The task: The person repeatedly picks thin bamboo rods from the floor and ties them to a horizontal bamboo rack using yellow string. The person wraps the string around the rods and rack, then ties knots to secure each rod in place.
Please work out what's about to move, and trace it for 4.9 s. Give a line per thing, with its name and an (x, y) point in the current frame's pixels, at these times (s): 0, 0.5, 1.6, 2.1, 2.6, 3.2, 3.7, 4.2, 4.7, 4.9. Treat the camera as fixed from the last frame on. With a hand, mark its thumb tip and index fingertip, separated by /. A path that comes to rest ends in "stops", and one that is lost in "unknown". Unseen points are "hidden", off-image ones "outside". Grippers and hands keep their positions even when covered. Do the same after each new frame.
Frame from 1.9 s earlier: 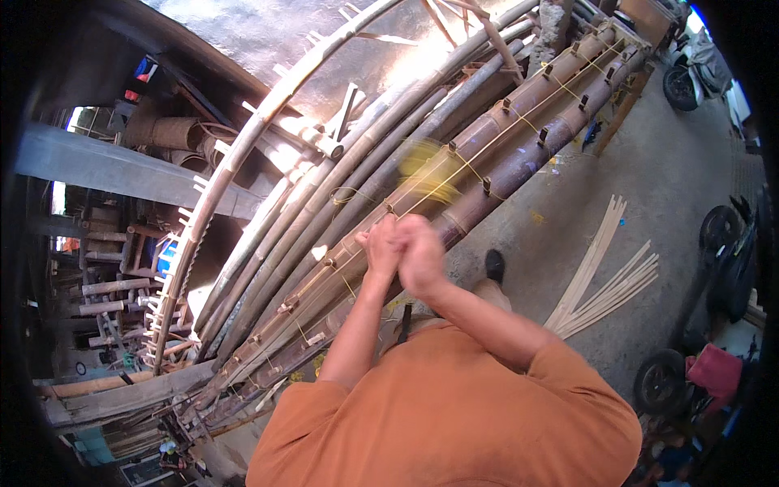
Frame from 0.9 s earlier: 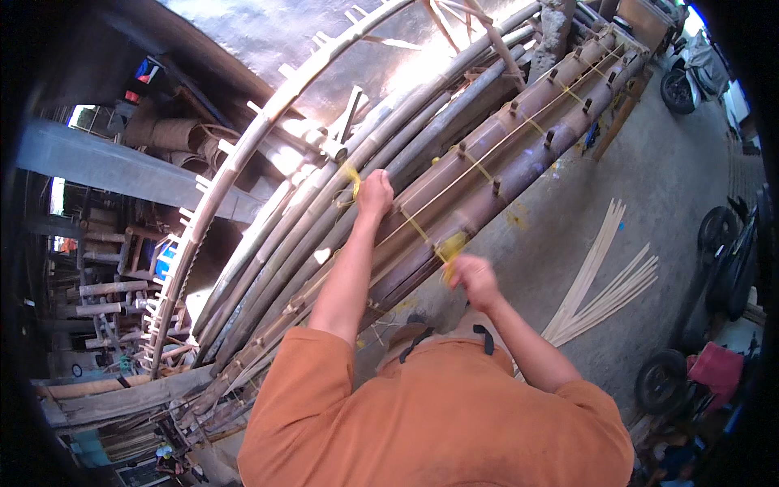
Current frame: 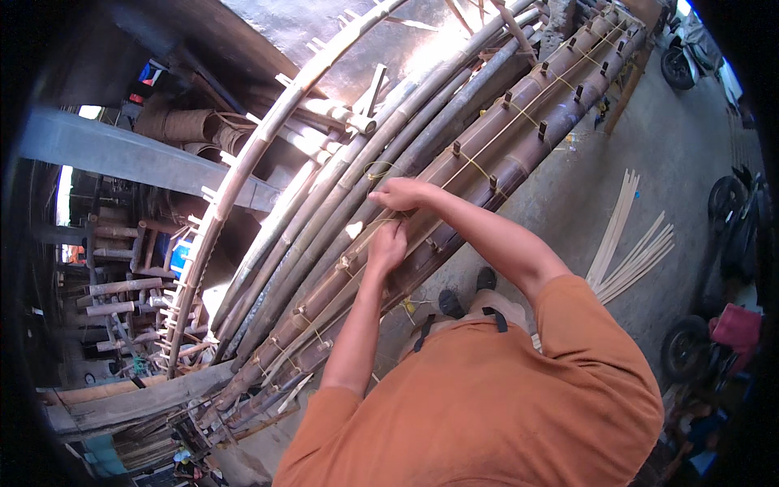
yellow string: (392, 213) (410, 228) stops
yellow string: hidden hidden (298, 275) (356, 297) stops
yellow string: (312, 326) (312, 326) (312, 326) (312, 326) (312, 326) (270, 337) (314, 332) stops
yellow string: hidden hidden hidden hidden hidden hidden hidden (292, 366) (253, 369) (282, 396)
left hand: (403, 223)/(403, 225) (374, 182)/(383, 183) (353, 280)/(357, 277) (322, 235)/(327, 236) (312, 324)/(311, 315) (312, 321)/(318, 320) (299, 273)/(298, 270) (298, 356)/(297, 348) (293, 347)/(298, 341) (292, 351)/(297, 348)
right hand: (365, 190)/(379, 200) (426, 294)/(440, 295) (302, 268)/(317, 276) (363, 342)/(378, 342) (351, 347)/(341, 358) (274, 333)/(292, 346) (337, 379)/(343, 372) (317, 362)/(314, 368) (258, 342)/(277, 333) (272, 384)/(290, 386)

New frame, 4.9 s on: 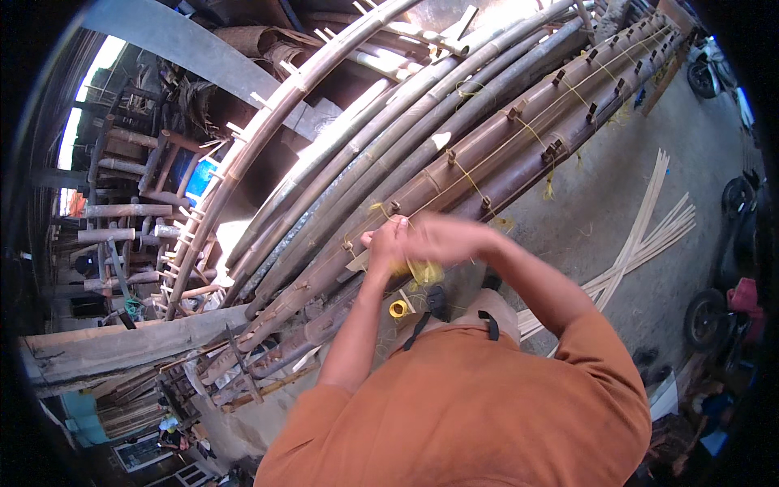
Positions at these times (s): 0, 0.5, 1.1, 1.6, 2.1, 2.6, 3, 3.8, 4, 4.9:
thin bamboo strip: hidden hidden hidden hidden hidden hidden (597, 275) (668, 249) (711, 216) (572, 75)
yellow string: (420, 265) (413, 230) (415, 227) (415, 227) (415, 227) hidden hidden hidden hidden hidden
yellow string: hidden hidden (401, 273) (347, 305) (390, 270) hidden hidden hidden hidden hidden
left hand: (404, 224)/(404, 226) (381, 164)/(381, 165) (369, 262)/(364, 253) (362, 257)/(367, 258) (335, 206)/(332, 212) (519, 147)/(515, 134) (573, 316)/(580, 303) (583, 297)/(576, 289) (616, 248)/(606, 242) (507, 125)/(493, 128)
right hand: (397, 250)/(418, 259) (498, 226)/(484, 230) (341, 272)/(345, 274) (346, 300)/(363, 304) (484, 277)/(474, 282) (544, 287)/(539, 287) (594, 282)/(592, 285) (675, 269)/(674, 270) (707, 235)/(708, 235) (618, 98)/(609, 104)

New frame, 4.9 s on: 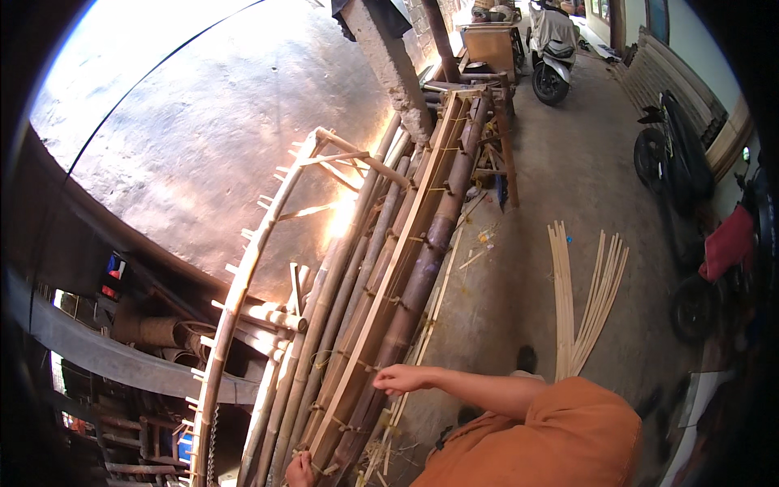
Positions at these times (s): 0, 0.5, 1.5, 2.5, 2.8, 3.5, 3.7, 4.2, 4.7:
thin bamboo strip: (379, 310) (392, 268) (417, 281) (406, 300) stops
yellow string: hidden hidden (464, 94) (464, 94) (464, 94) (436, 91) (486, 112) (441, 107) (440, 109)
left hand: (306, 452)/(304, 451) (404, 223)/(390, 220) (455, 135)/(452, 137) (423, 113)/(428, 119) (427, 132)/(426, 137) (462, 109)/(463, 116) (461, 105)/(462, 111) (429, 113)/(422, 118) (447, 170)/(440, 172)
right hand: (377, 382)/(379, 384) (515, 241)/(512, 248) (483, 130)/(481, 137) (488, 140)/(495, 144) (496, 131)/(493, 133) (452, 88)/(449, 93) (497, 112)/(503, 117) (495, 125)/(494, 125) (444, 148)/(441, 153)

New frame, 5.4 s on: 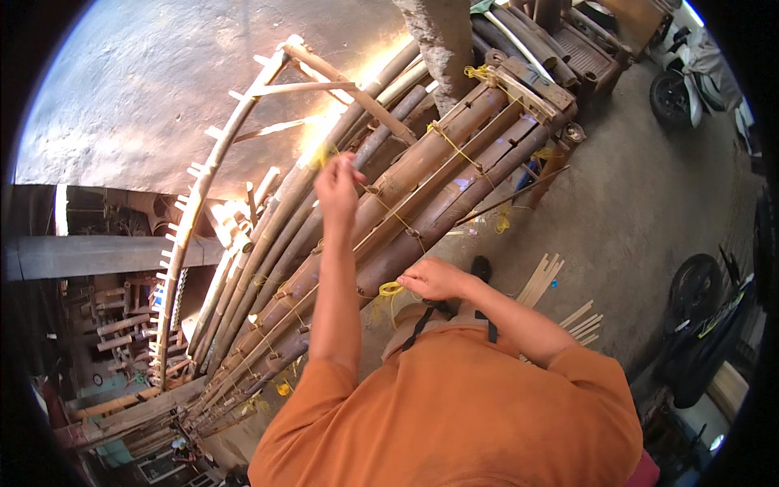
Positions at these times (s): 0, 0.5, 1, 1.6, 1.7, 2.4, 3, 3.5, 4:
yellow string: hidden hidden hidden hidden hidden (253, 358) (253, 358) (239, 358) (227, 357)
yellow string: hidden (346, 271) (322, 266) (338, 281) (340, 280) (328, 279) stops
yellow string: hidden hidden hidden hidden hidden (260, 331) (282, 380) (285, 327) (275, 334)
left hand: (350, 164)/(358, 163) (334, 256)/(331, 251) (341, 263)/(346, 258) (311, 221)/(314, 225) (308, 225)/(310, 229) (306, 309)/(307, 299) (300, 305)/(306, 302) (277, 256)/(277, 249) (280, 330)/(270, 319)
right hand: (405, 279)/(417, 284) (385, 289)/(371, 298) (299, 235)/(312, 239) (406, 295)/(396, 307) (405, 297)/(392, 306) (213, 327)/(224, 325) (295, 367)/(312, 364) (334, 354)/(340, 349) (242, 356)/(247, 360)

